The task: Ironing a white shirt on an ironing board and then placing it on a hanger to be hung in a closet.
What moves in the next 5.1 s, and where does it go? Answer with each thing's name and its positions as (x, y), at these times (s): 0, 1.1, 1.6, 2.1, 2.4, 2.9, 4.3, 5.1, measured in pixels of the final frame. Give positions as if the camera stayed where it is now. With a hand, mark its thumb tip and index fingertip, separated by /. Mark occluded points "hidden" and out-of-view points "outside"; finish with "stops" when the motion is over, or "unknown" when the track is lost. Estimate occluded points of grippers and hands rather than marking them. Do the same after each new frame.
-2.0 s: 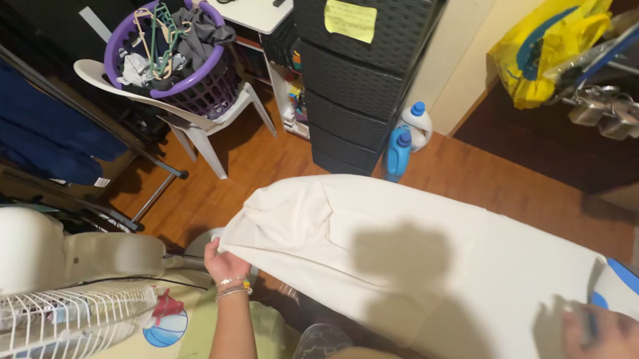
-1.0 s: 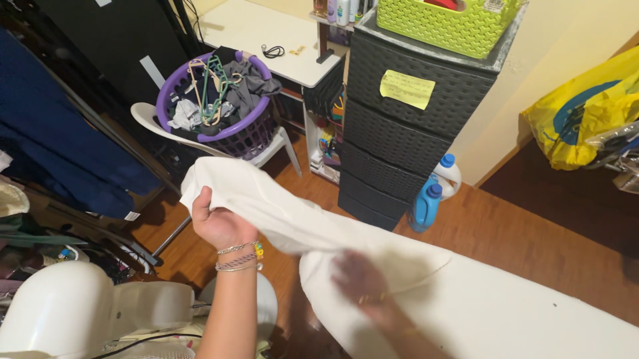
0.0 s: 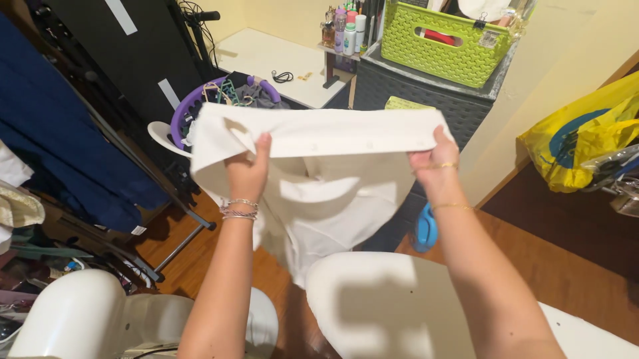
white shirt: (319, 170) (385, 291) (409, 297) (435, 312) (445, 310) (445, 310) (445, 310) (358, 293)
blue and white iron: outside outside outside outside outside outside (519, 288) (416, 315)
left hand: (269, 138)/(262, 137) (268, 298)/(275, 290) (300, 353)/(307, 345) outside outside outside/(451, 314) (371, 336)/(371, 321) (309, 345)/(317, 340)
right hand: (440, 125)/(427, 115) (480, 256)/(469, 261) (507, 295)/(510, 306) (535, 326)/(537, 329) (520, 338)/(540, 337) outside (472, 288)/(480, 269) (390, 317)/(400, 296)

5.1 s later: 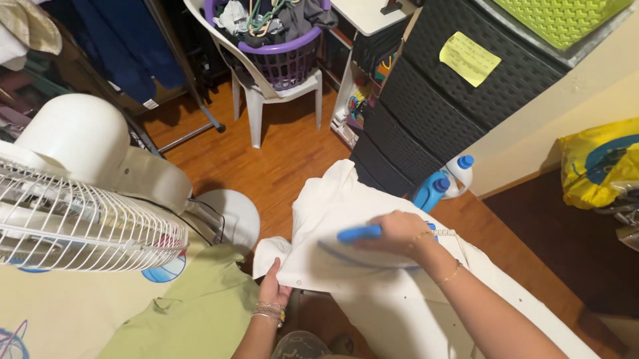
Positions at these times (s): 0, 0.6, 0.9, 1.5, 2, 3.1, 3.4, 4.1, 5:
white shirt: (334, 224) (331, 233) (348, 236) (362, 240) (357, 229) (370, 235) stops
blue and white iron: (377, 247) (374, 243) (438, 242) (451, 256) (383, 250) (504, 264) (490, 269) (402, 252) (421, 236)
left hand: (278, 258)/(287, 256) (262, 269)/(275, 257) (274, 268)/(281, 267) (315, 212)/(302, 198) (307, 201)/(306, 201) (391, 260)/(389, 225) (373, 268)/(367, 229) (309, 260)/(309, 270) (310, 275)/(297, 270)
right hand: (355, 250)/(373, 236) (347, 240)/(370, 230) (419, 223)/(438, 224) (422, 245)/(446, 243) (362, 260)/(384, 245) (488, 245)/(510, 259) (474, 267)/(487, 262) (380, 263)/(398, 246) (407, 244)/(415, 228)

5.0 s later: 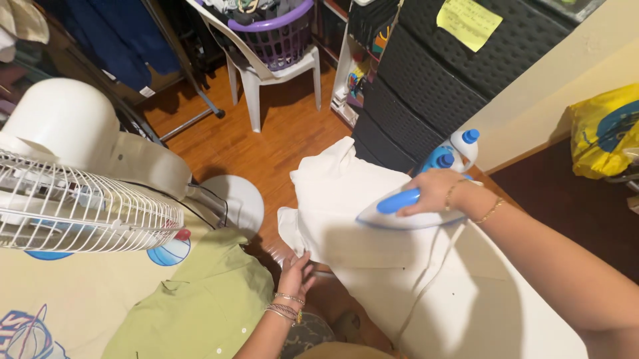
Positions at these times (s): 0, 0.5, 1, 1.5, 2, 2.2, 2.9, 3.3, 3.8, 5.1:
white shirt: (349, 214) (349, 214) (349, 214) (349, 214) (349, 214) (342, 202) (338, 203) (376, 194) (326, 94) (479, 117)
blue and white iron: (414, 209) (446, 225) (462, 227) (511, 251) (415, 215) (358, 206) (440, 226) (539, 303) outside outside
left hand: (308, 256)/(295, 251) (357, 270)/(359, 238) (357, 272)/(357, 242) (329, 245)/(331, 234) (314, 248)/(345, 269) (302, 237)/(328, 239) (238, 205)/(265, 194) (284, 149)/(297, 144) (291, 41)/(308, 21) (479, 62)/(507, 63)
right hand: (401, 219)/(409, 203) (450, 231)/(439, 224) (455, 238)/(449, 229) (502, 262)/(505, 258) (421, 231)/(424, 224) (375, 220)/(375, 214) (447, 230)/(449, 224) (535, 301)/(554, 301) outside (507, 188)/(500, 179)

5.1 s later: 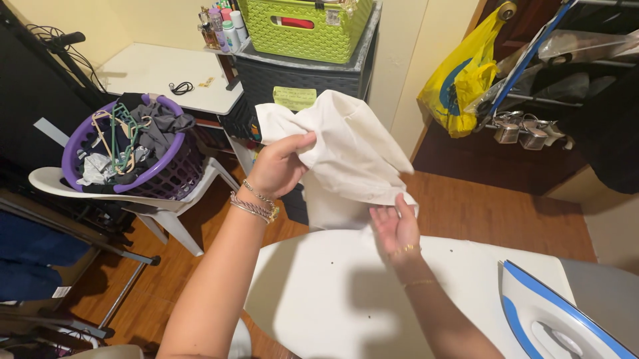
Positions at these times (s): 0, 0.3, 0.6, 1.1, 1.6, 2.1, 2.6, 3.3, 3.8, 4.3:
white shirt: (344, 160) (315, 163) (291, 122) (302, 256) (241, 276) (298, 287) (304, 290) stops
blue and white iron: (554, 319) (554, 319) (554, 319) (554, 319) (554, 319) (554, 319) (554, 319) (570, 310) (308, 252) (156, 313)
left hand: (308, 135)/(327, 127) (289, 124)/(300, 123) (199, 96)/(208, 96) (247, 317)/(252, 311) (154, 299)/(164, 284) outside outside (368, 267)/(348, 236) (250, 314)/(245, 306) (232, 321)/(276, 303)
right hand: (401, 197)/(395, 190) (403, 174)/(391, 172) (434, 91)/(413, 95) (395, 230)/(395, 247) (337, 219)/(329, 235) (375, 222)/(374, 234) (374, 242)/(386, 257) (522, 323)/(547, 313) (361, 264)/(373, 248) (277, 307)/(287, 275)

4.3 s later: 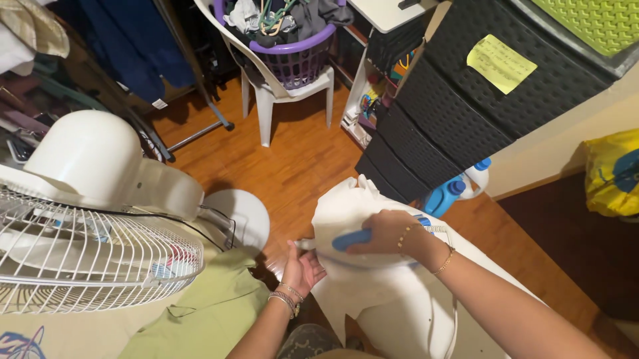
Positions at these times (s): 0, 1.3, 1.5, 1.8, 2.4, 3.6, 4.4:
blue and white iron: (374, 244) (384, 240) (387, 237) (388, 243) (411, 219) outside outside
left hand: (288, 239)/(327, 246) (282, 244)/(328, 250) (284, 241)/(327, 249) (288, 242)/(329, 250) (323, 252)/(326, 250) (386, 274)/(383, 236) (319, 269)/(301, 250)
right hand: (351, 260)/(367, 235) (349, 247)/(373, 235) (356, 263)/(377, 245) (359, 272)/(376, 251) (378, 226)/(398, 224) outside (500, 343)/(500, 337)

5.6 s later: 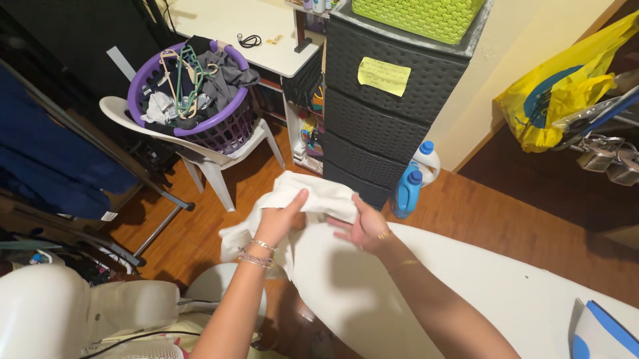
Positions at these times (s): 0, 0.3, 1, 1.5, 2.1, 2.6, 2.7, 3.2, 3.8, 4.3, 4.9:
white shirt: (295, 207) (282, 190) (320, 260) (339, 261) (329, 239) (370, 279) (370, 280) (376, 273) (376, 273) (376, 273) (335, 286)
blue and white iron: (604, 334) (604, 334) (604, 334) (604, 334) (604, 334) (604, 334) (604, 334) (604, 334) outside (546, 336) outside
left hand: (304, 198)/(303, 209) (267, 185)/(264, 183) (245, 294)/(262, 278) (264, 306)/(279, 293) (274, 308)/(275, 296) outside/(316, 353) outside (308, 356)/(290, 349) (405, 351)/(411, 312) (340, 348)/(344, 310) outside
right hand: (353, 196)/(337, 202) (347, 155)/(331, 163) (443, 220)/(423, 223) (397, 246)/(395, 243) (469, 213)/(463, 203) (450, 267)/(451, 271) (451, 272)/(450, 274) (465, 273)/(478, 268) outside/(583, 355) (471, 314)/(485, 299) (355, 314)/(382, 290)

